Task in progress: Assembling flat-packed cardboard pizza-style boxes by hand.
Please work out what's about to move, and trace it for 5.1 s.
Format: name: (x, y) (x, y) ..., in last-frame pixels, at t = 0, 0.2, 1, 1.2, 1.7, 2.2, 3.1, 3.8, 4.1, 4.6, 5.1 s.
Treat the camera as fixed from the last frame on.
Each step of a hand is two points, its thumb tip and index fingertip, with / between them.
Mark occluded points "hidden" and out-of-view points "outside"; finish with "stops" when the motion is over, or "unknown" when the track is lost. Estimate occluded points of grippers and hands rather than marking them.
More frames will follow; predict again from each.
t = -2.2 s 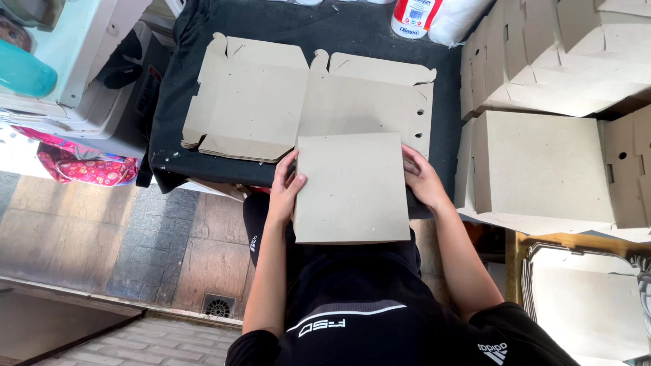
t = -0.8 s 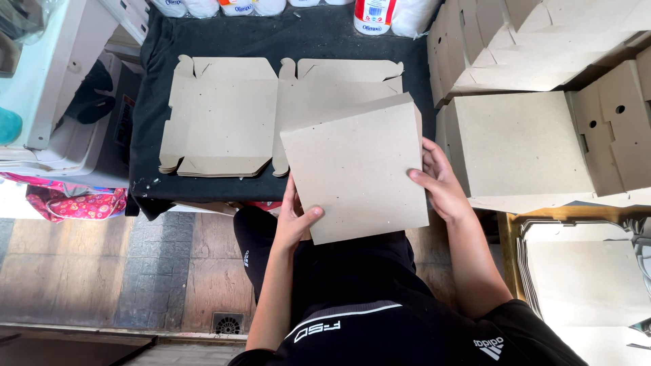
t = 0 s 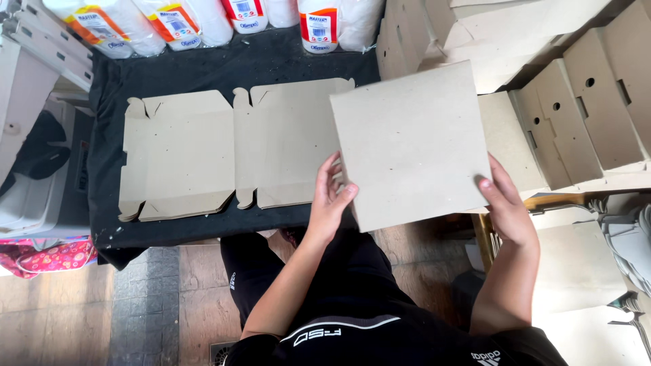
assembled brown cardboard pizza box: (411, 145) (453, 159) (489, 145) (493, 144) (487, 143) stops
foldable brown cardboard pizza box blank: (236, 150) (236, 150) (236, 150) (236, 150) (236, 150) (241, 146) (239, 145) (237, 159) (233, 163) stops
left hand: (354, 186)/(335, 154) (393, 199)/(387, 179) (425, 186)/(421, 158) (429, 186)/(424, 152) (353, 204)/(356, 182) (325, 198)/(328, 184) (307, 178)/(310, 177) (317, 216)/(317, 206) (326, 190)/(329, 187) (325, 193)/(332, 184) (324, 207)/(333, 202)
right hand: (483, 178)/(481, 149) (544, 166)/(533, 157) (542, 197)/(569, 168) (545, 195)/(576, 175) (541, 187)/(558, 178) (378, 201)/(377, 192) (364, 184)/(370, 166) (340, 201)/(337, 175) (334, 227)/(327, 188) (329, 205)/(335, 183) (328, 203)/(336, 171)

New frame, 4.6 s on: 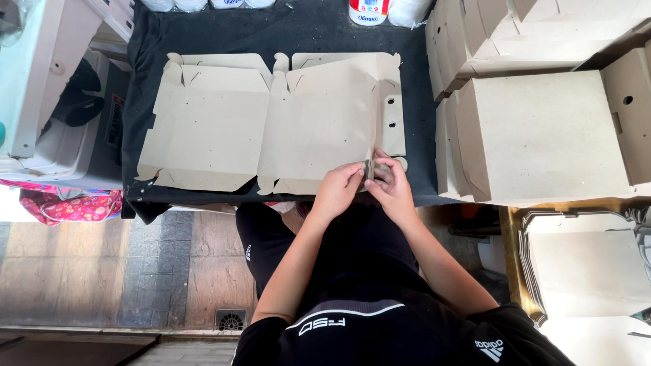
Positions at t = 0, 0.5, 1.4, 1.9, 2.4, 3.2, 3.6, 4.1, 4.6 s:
foldable brown cardboard pizza box blank: (269, 128) (271, 129) (270, 153) (257, 161) (255, 162) (268, 145) (280, 142) (308, 148) (309, 148)
left hand: (366, 170)/(373, 162) (362, 184)/(370, 181) (336, 228)/(336, 216) (297, 227)/(296, 216) (297, 225)/(297, 215) (287, 202)/(280, 197) (304, 196)/(299, 192) (328, 201)/(333, 194) (321, 196)/(327, 194)
right hand: (366, 183)/(375, 161) (366, 180)/(376, 150) (417, 105)/(390, 103) (366, 126)/(358, 111) (352, 149)/(347, 120) (406, 116)/(399, 110) (385, 157)/(380, 150) (366, 165)/(367, 144) (345, 200)/(345, 170)

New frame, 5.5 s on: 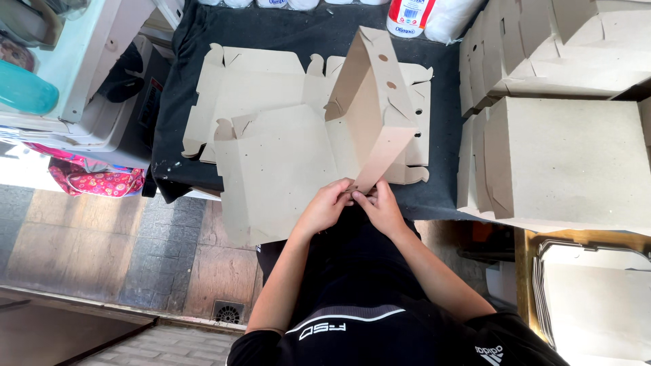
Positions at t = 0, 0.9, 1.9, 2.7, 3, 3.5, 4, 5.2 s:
foldable brown cardboard pizza box blank: (339, 150) (337, 147) (328, 149) (340, 144) (354, 131) (365, 120) (363, 121) (355, 124)
left hand: (353, 196)/(361, 188) (365, 182)/(362, 176) (358, 188)/(351, 190) (360, 222)/(367, 187) (325, 233)/(339, 211) (308, 234)/(325, 215) (295, 218)/(312, 214) (299, 196)/(284, 181)
right hand: (357, 195)/(372, 170) (351, 191)/(377, 160) (356, 190)/(370, 164) (367, 173)/(383, 150) (383, 151)/(402, 132) (408, 152)/(424, 135) (404, 177)/(392, 164) (345, 191)/(350, 182)

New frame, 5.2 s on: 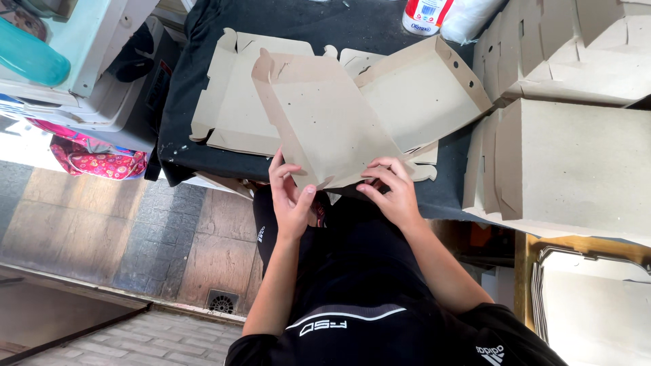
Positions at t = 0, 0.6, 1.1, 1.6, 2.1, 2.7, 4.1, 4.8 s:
left hand: (311, 185)/(297, 169) (333, 179)/(304, 161) (346, 173)/(330, 157) (283, 141)/(256, 126) (251, 144)/(251, 124) (260, 134)/(272, 125) (291, 144)/(279, 125) (343, 118)/(337, 103)
right hand: (357, 184)/(362, 175) (362, 168)/(358, 174) (362, 172)/(361, 164) (366, 191)/(365, 194) (357, 210)/(355, 215) (356, 210)/(354, 213) (348, 209)/(346, 196) (397, 166)/(404, 151)

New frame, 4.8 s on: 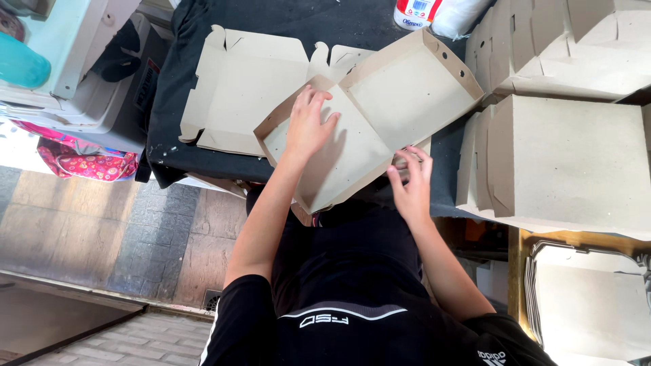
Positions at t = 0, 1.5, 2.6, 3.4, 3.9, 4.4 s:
foldable brown cardboard pizza box blank: (366, 120) (356, 115) (342, 139) (339, 140) (338, 140) (344, 144)
left hand: (336, 117)/(330, 102) (332, 58)/(356, 64) (339, 104)/(342, 110) (334, 120)/(332, 113) (327, 123)/(333, 124) (345, 124)/(337, 117)
right hand: (391, 165)/(398, 151) (388, 151)/(391, 137) (406, 108)/(392, 111) (390, 130)/(371, 134) (399, 128)/(383, 129) (384, 133)/(365, 136)

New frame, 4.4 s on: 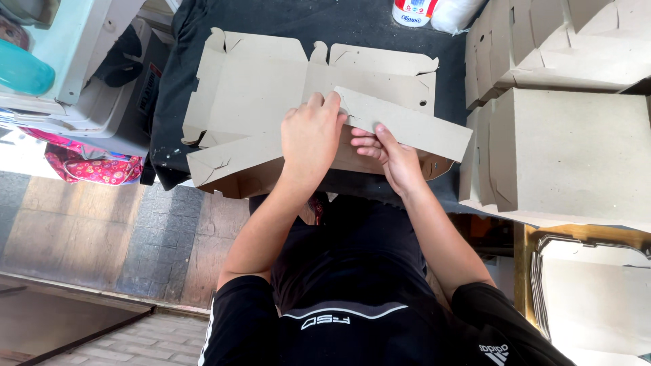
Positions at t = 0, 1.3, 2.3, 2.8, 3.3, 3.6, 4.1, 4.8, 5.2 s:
foldable brown cardboard pizza box blank: (339, 140) (332, 130) (332, 156) (333, 153) (346, 118) (363, 117) (359, 120) (344, 110) (403, 135)
left hand: (339, 121)/(331, 114) (298, 135)/(262, 90) (255, 228)/(251, 199) (264, 239)/(254, 199) (309, 213)/(285, 175) (340, 207)/(309, 163) (351, 206)/(320, 168) (335, 184)/(308, 160) (346, 195)/(326, 186)
right hand: (379, 128)/(360, 132) (397, 99)/(384, 118) (437, 169)/(423, 167) (423, 178)/(447, 146) (396, 180)/(418, 154) (368, 184)/(406, 146) (353, 189)/(373, 158) (355, 186)/(350, 162) (487, 159)/(465, 149)

